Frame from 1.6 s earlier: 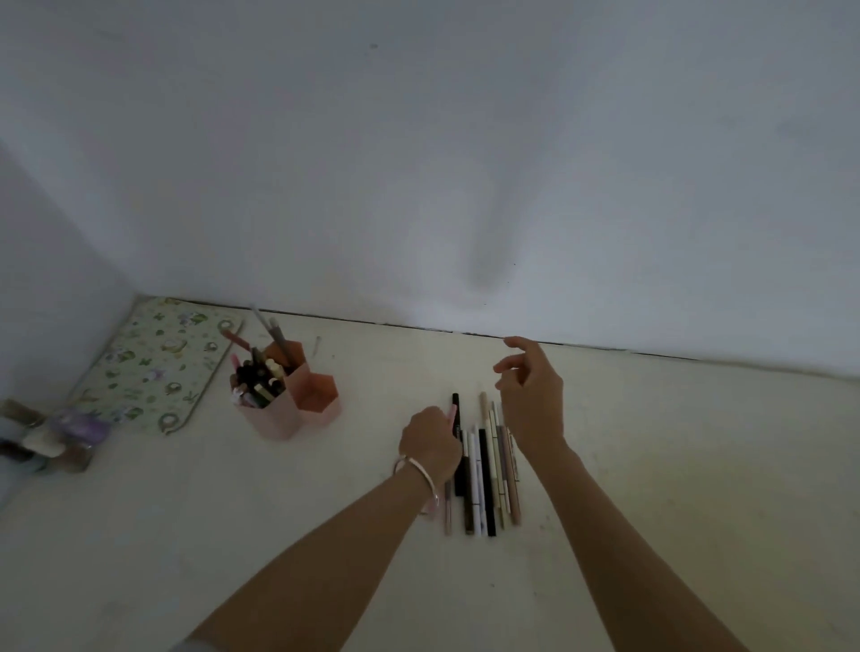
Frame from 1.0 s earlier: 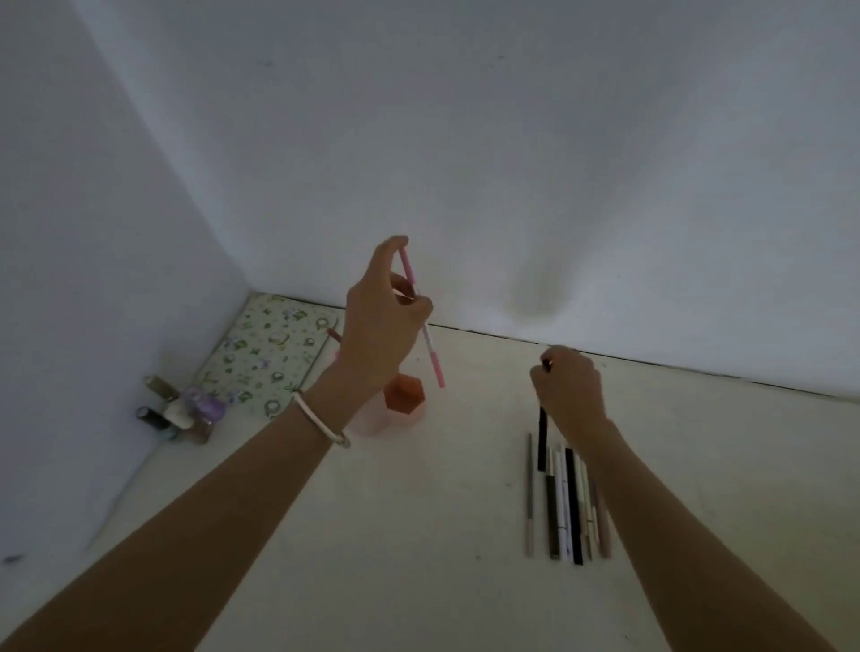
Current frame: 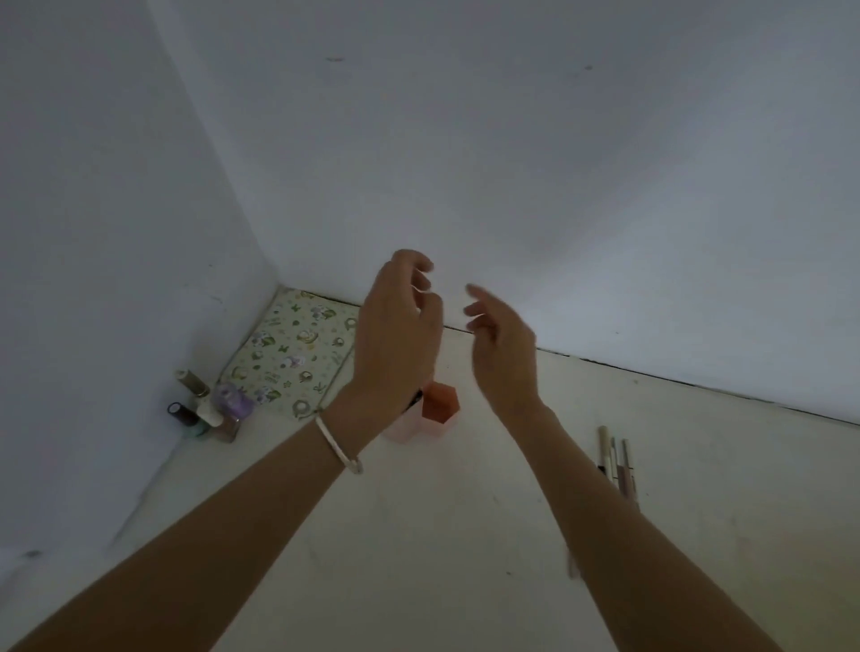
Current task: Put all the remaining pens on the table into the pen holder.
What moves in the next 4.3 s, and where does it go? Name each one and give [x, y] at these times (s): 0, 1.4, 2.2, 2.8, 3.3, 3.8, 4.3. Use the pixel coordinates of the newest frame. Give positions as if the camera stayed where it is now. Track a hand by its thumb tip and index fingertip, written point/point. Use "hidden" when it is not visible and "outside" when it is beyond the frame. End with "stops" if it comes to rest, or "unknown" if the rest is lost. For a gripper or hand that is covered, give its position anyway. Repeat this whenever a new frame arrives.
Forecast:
grey pen with pale pink end: [571, 562] [539, 455] [411, 345] hidden hidden hidden hidden
dark pen with silver cap: hidden [589, 539] [485, 343] hidden hidden hidden hidden
white pen: [609, 539] [609, 539] [609, 539] [609, 539] [609, 540] [556, 416] [410, 308]
white pen: [616, 544] [616, 544] [616, 544] [616, 544] [616, 544] [601, 542] [588, 381]
left hand: [424, 290]/[433, 267] [549, 433]/[546, 412] [396, 308]/[388, 281] [540, 386]/[546, 387] [597, 505]/[587, 497] [542, 388]/[531, 354] [402, 296]/[397, 250]
right hand: [490, 327]/[467, 291] [584, 460]/[574, 465] [527, 316]/[525, 301] [598, 342]/[594, 308] [685, 459]/[666, 437] [592, 484]/[588, 470] [582, 360]/[611, 314]

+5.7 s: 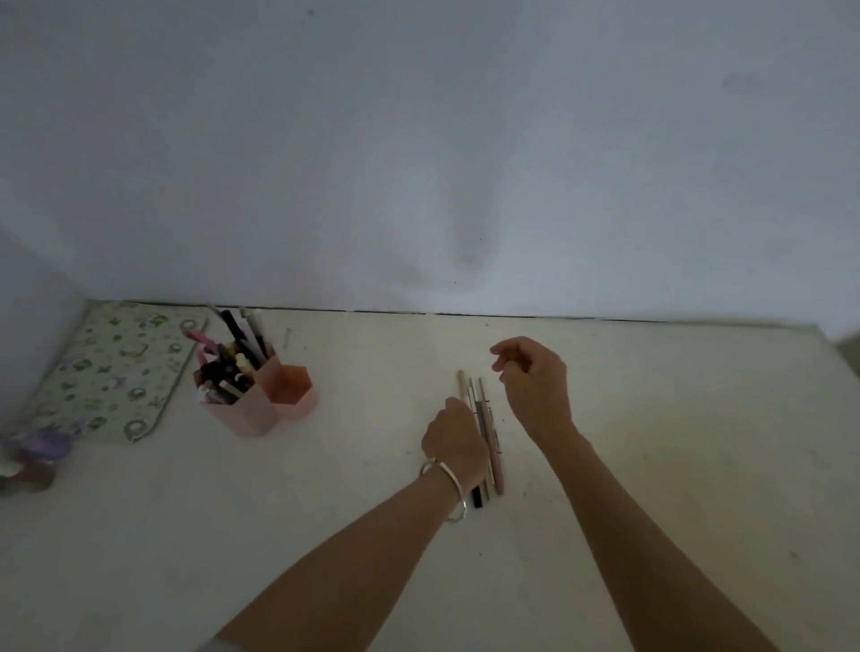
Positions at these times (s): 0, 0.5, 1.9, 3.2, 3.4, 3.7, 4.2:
thick black pen: [473, 468] [410, 367] hidden hidden hidden hidden hidden
beige pen with gold rings: [478, 438] [478, 438] hidden [446, 397] [402, 366] [295, 303] [216, 327]
slim purple-grey pen with silver ends: [482, 428] [482, 428] [482, 428] [482, 428] [484, 444] [384, 376] [89, 251]
left hand: [464, 426]/[458, 415] [405, 347]/[390, 311] [283, 280]/[287, 265] [444, 387]/[436, 385] [404, 353]/[371, 299] [301, 293]/[268, 231] [213, 296]/[215, 289]
right hand: [517, 374]/[491, 356] [471, 380]/[471, 374] [375, 288]/[350, 247] [503, 366]/[495, 354] [473, 388]/[478, 373] [424, 337]/[421, 320] [329, 257]/[332, 230]

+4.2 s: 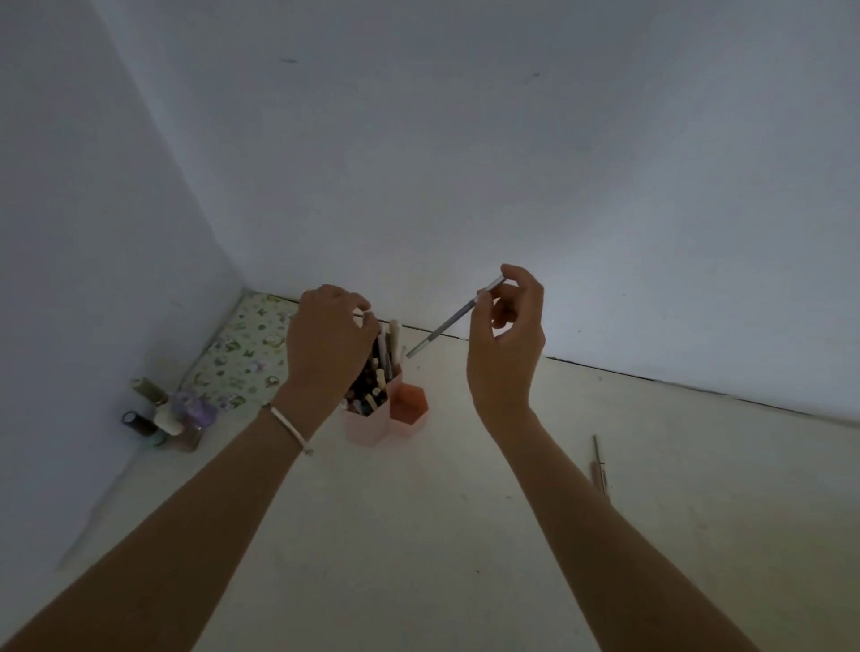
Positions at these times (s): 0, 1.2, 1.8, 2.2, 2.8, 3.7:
dusty rose pen: [597, 477] [609, 519] [576, 374] [382, 314] hidden hidden
slim silver pen with rose gold rings: [601, 468] [601, 468] [605, 498] [561, 345] [445, 302] hidden
pink hexagonal pen holder: [383, 407] [383, 407] [383, 407] [383, 407] [383, 407] [367, 376]
left hand: [364, 310]/[364, 303] [604, 513]/[591, 500] [562, 378]/[567, 382] [375, 321]/[371, 306] [340, 286]/[334, 280] [376, 365]/[337, 287]
right hand: [487, 295]/[499, 271] [703, 447]/[690, 416] [609, 462]/[614, 434] [574, 327]/[602, 283] [459, 293]/[492, 257] [383, 394]/[392, 374]

